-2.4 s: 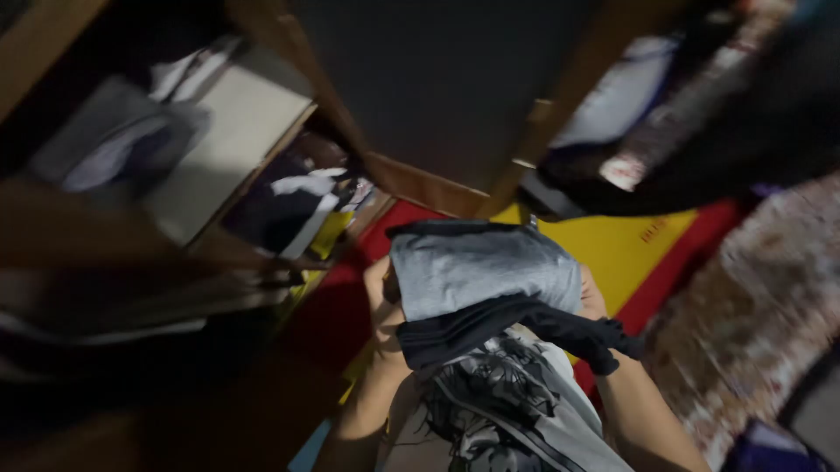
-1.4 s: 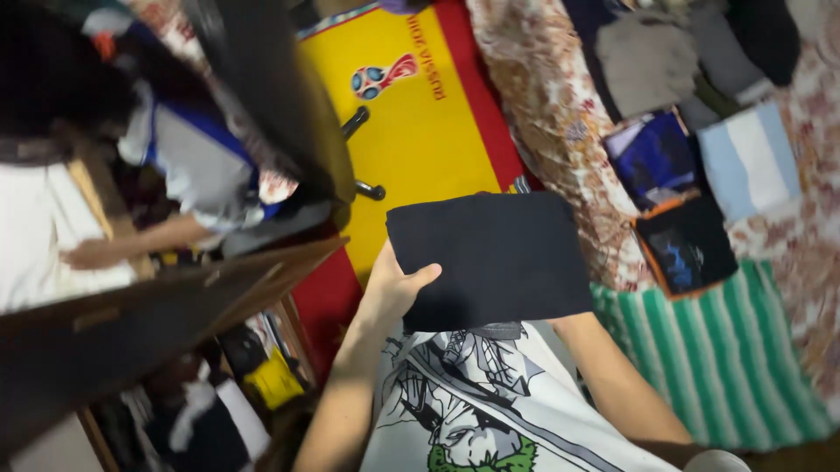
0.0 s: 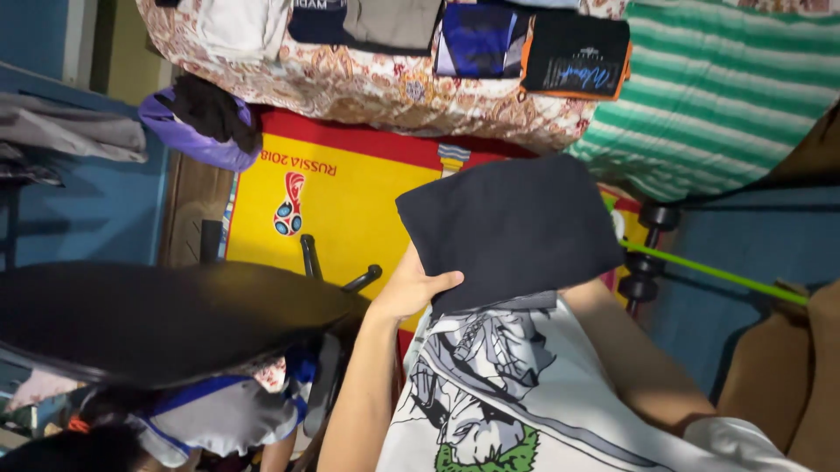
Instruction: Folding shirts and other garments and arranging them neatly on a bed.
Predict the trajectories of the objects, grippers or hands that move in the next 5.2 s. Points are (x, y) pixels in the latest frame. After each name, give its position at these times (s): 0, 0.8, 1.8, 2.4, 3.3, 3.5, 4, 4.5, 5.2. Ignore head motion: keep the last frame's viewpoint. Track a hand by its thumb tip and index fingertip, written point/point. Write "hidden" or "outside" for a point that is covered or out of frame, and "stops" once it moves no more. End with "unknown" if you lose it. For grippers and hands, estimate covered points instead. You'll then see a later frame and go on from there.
black folded shirt: (509, 231) (632, 73) outside outside outside stops
gray folded garment stack: (505, 303) (609, 156) outside outside (585, 48) (572, 87) (580, 33) (579, 39) (573, 41)
left hand: (461, 280)/(448, 216) (626, 65)/(646, 27) outside outside outside outside/(548, 7) (560, 24)/(543, 1) (547, 39)/(536, 28) (579, 51)/(581, 14)
right hand: (548, 187)/(510, 173) (689, 72)/(635, 68) outside outside (623, 30)/(597, 34) (615, 73)/(597, 75) (608, 31)/(620, 28) (603, 45)/(627, 39) (581, 39)/(608, 13)

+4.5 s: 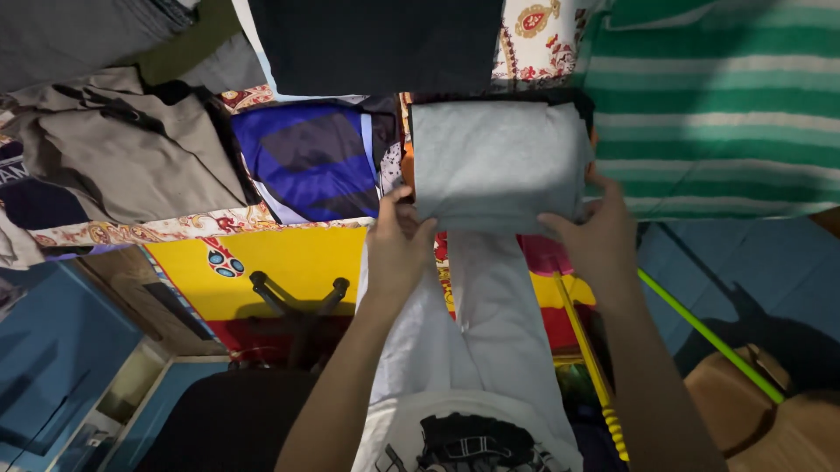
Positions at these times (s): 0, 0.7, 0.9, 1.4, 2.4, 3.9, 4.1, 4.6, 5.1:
left hand: (434, 220)/(410, 191) (500, 218)/(491, 137) (501, 217)/(481, 142) (508, 178)/(488, 122) (419, 315)/(405, 273) outside outside outside outside
right hand: (541, 222)/(591, 175) (501, 175)/(551, 108) (544, 140)/(565, 101) (506, 165)/(529, 110) (558, 307)/(584, 251) outside outside outside outside

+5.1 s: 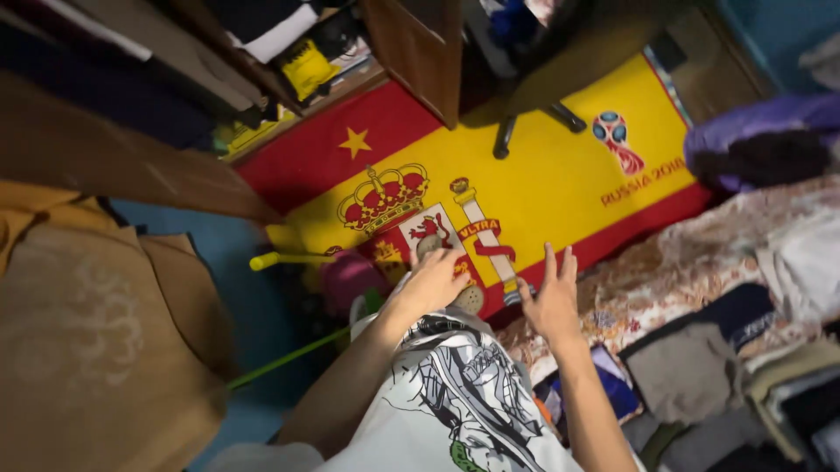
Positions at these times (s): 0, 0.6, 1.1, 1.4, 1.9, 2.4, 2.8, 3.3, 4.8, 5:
left hand: (468, 274)/(461, 247) (434, 240)/(423, 219) (345, 125)/(337, 109) (305, 84)/(299, 78) outside outside outside outside outside (155, 16)/(175, 4)
right hand: (519, 280)/(553, 243) (468, 258)/(486, 213) (400, 145)/(414, 98) (335, 85)/(343, 34) outside outside outside outside outside outside

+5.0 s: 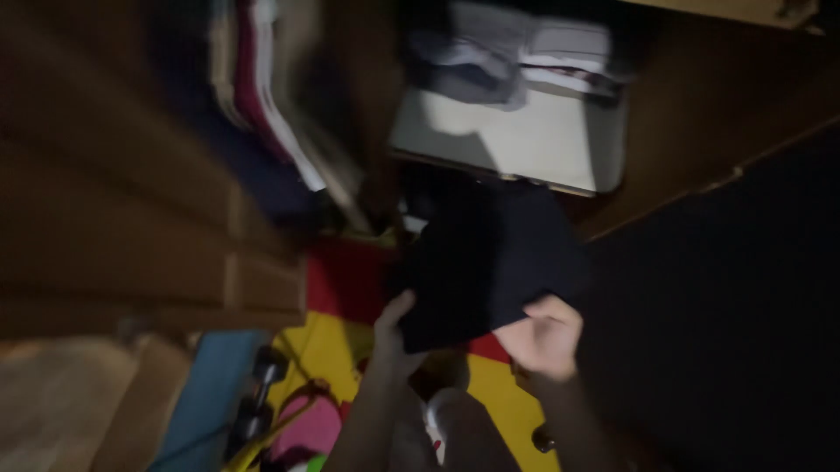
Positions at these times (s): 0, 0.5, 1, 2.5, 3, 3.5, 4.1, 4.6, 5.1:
dark navy folded garment: (488, 262) (420, 343) outside outside outside outside outside stops
left hand: (401, 292)/(431, 284) (297, 412)/(293, 382) outside outside outside outside outside outside outside
right hand: (539, 310)/(513, 269) (472, 357)/(460, 319) outside outside outside outside outside outside outside

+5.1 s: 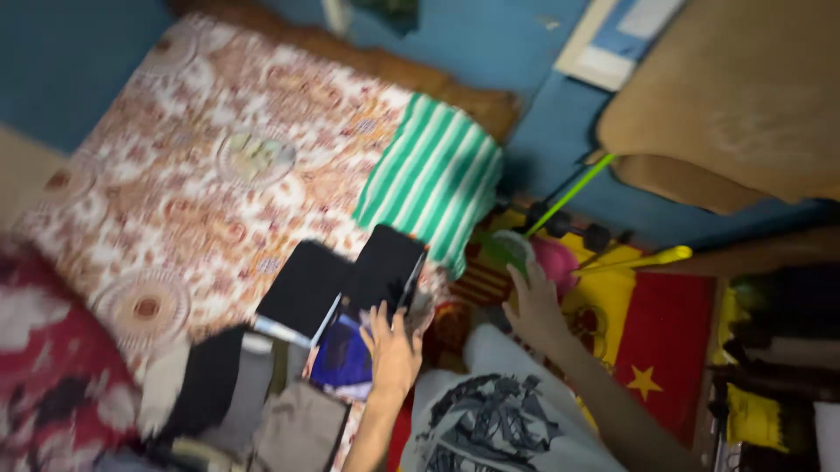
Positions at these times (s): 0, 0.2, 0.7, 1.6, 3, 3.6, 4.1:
left hand: (415, 336)/(402, 307) (452, 326)/(438, 296) (601, 335)/(598, 304) (651, 274)/(660, 261) (782, 369)/(798, 351) (756, 382)/(779, 369) (722, 399)/(747, 381)
right hand: (504, 301)/(512, 263) (544, 308)/(560, 274) (680, 349)/(708, 321) (732, 387)/(818, 420) (768, 445)/(832, 471) (754, 454)/outside (741, 457)/outside

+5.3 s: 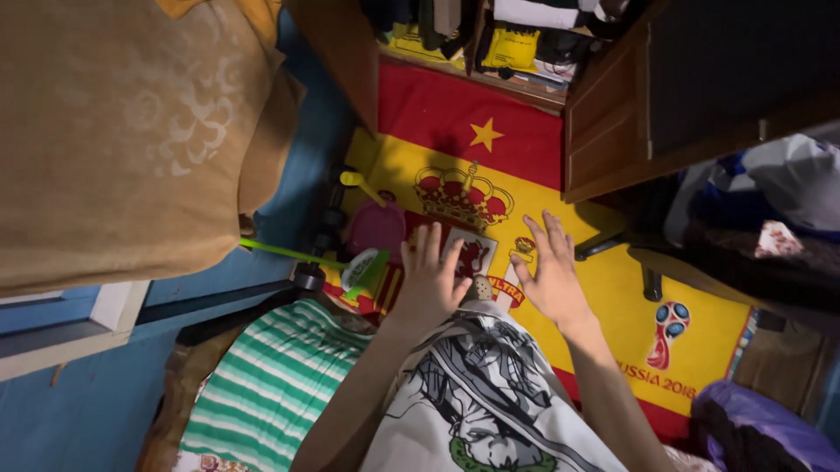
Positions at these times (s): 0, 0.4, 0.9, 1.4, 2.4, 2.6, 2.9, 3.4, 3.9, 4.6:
left hand: (472, 279)/(459, 238) (450, 278)/(437, 239) (434, 276)/(431, 240) (416, 259)/(416, 224) (465, 209)/(465, 175) (505, 172)/(503, 137) (571, 123)/(567, 88) (571, 73)/(568, 39) outside (486, 9)/outside
right hand: (515, 258)/(530, 216) (498, 263)/(510, 222) (487, 265)/(502, 225) (483, 253)/(508, 214) (539, 188)/(579, 147) (577, 145)/(616, 97) (636, 96)/(678, 41) (639, 48)/outside outside outside

